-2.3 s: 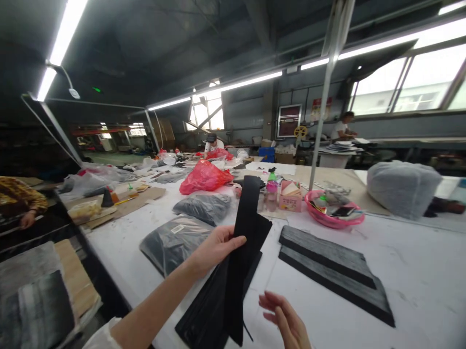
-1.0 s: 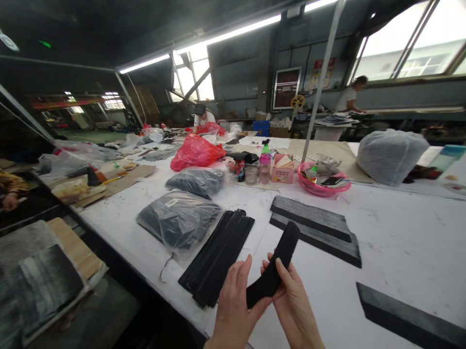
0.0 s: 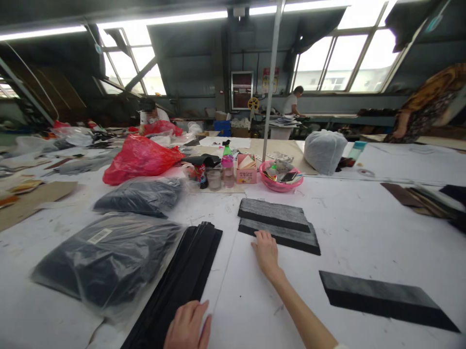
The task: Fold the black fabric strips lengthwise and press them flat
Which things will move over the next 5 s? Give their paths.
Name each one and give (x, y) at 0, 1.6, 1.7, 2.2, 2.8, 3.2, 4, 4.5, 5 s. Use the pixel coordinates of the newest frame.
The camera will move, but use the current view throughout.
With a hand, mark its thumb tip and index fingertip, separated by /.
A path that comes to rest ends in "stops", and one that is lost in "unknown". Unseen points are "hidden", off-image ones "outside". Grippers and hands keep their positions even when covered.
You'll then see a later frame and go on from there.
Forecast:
black fabric strip with grey edge: hidden hidden outside outside outside (301, 347) stops

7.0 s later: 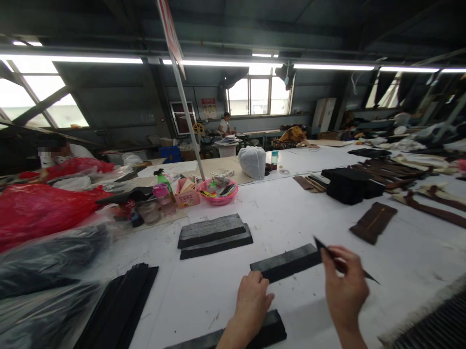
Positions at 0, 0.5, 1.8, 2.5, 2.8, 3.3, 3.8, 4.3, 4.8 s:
narrow black fabric strip: (342, 262) (287, 331) (217, 344) (219, 346) (220, 346) (220, 346) (219, 348) (220, 347) (223, 346)
left hand: (270, 296)/(269, 288) outside outside outside outside outside outside outside outside
right hand: (326, 253)/(331, 250) outside (271, 325)/(282, 345) (271, 326)/(283, 341) stops

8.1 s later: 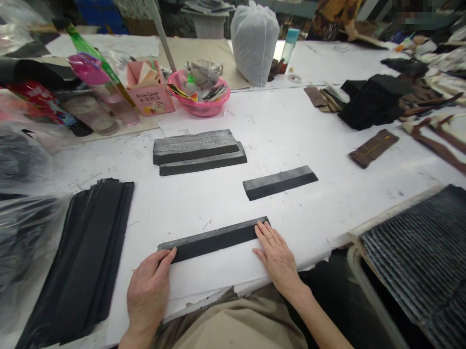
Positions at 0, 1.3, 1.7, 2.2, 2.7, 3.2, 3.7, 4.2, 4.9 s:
black fabric strip with grey edge: (215, 234) (228, 244) (227, 243) (227, 243) (226, 245) (222, 243) (223, 244) (225, 245) (228, 246)
narrow black fabric strip: (216, 242) (229, 247) (229, 246) (229, 245) (229, 246) (225, 245) (226, 246) (228, 247) (231, 248)
left hand: (165, 264)/(174, 250) (170, 235)/(174, 231) (171, 234)/(179, 228) (172, 234)/(177, 227) (173, 233)/(176, 233) (167, 231)/(173, 230) (171, 236)/(174, 229) (172, 236)/(175, 227) (174, 239)/(180, 227)
right hand: (255, 246)/(255, 227) (186, 233)/(187, 227) (186, 232)/(188, 225) (184, 233)/(183, 229) (186, 234)/(183, 232) (181, 232)/(178, 230) (177, 232)/(179, 230) (183, 232)/(184, 230) (189, 232)/(187, 230)

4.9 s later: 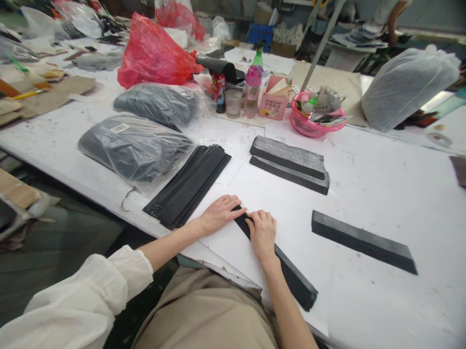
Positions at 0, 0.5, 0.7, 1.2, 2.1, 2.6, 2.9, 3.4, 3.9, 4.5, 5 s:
black fabric strip with grey edge: (277, 255) (273, 244) (273, 245) (271, 244) (261, 240) (261, 242) (260, 241) (254, 230) (253, 229) (252, 231) (250, 223)
narrow black fabric strip: (276, 258) (272, 246) (273, 247) (270, 247) (260, 242) (260, 244) (259, 243) (253, 232) (252, 231) (251, 233) (248, 225)
left hand: (237, 214)/(245, 210) (235, 208)/(244, 204) (235, 209)/(246, 206) (236, 211)/(247, 208) (243, 219)/(251, 214) (245, 222)/(253, 217) (247, 225)/(255, 220) (242, 213)/(249, 210) (247, 217)/(252, 214) (249, 222)/(254, 219) (246, 217)/(253, 214)
right hand: (248, 218)/(247, 216) (245, 213)/(245, 211) (246, 213)/(246, 211) (248, 215)/(248, 214) (252, 220)/(251, 219) (254, 224)/(254, 223) (256, 227)/(256, 226) (251, 216)/(251, 215) (254, 220)/(253, 219) (256, 225)/(255, 224) (255, 220)/(254, 220)

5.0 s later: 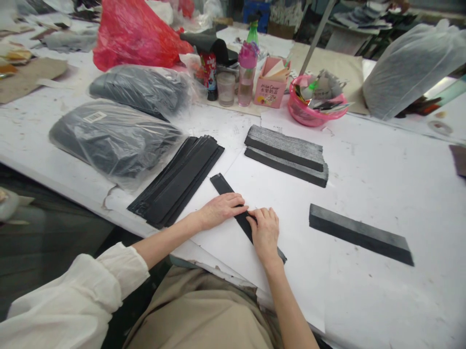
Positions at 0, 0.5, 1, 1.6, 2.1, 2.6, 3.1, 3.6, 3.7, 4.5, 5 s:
left hand: (241, 213)/(249, 210) (242, 215)/(252, 211) (244, 221)/(255, 218) (250, 230)/(258, 227) (253, 236)/(261, 233) (254, 236)/(261, 233) (254, 237)/(262, 236) (258, 242)/(264, 238) (257, 243)/(266, 239) (254, 233)/(265, 233) (261, 236)/(263, 237)
right hand: (251, 216)/(249, 216) (253, 220)/(252, 220) (256, 227)/(255, 227) (260, 235)/(259, 234) (264, 241)/(263, 240) (264, 242)/(263, 240) (266, 245)/(265, 243) (267, 248)/(265, 246) (269, 251)/(268, 249) (269, 243)/(266, 242) (269, 243)/(266, 242)

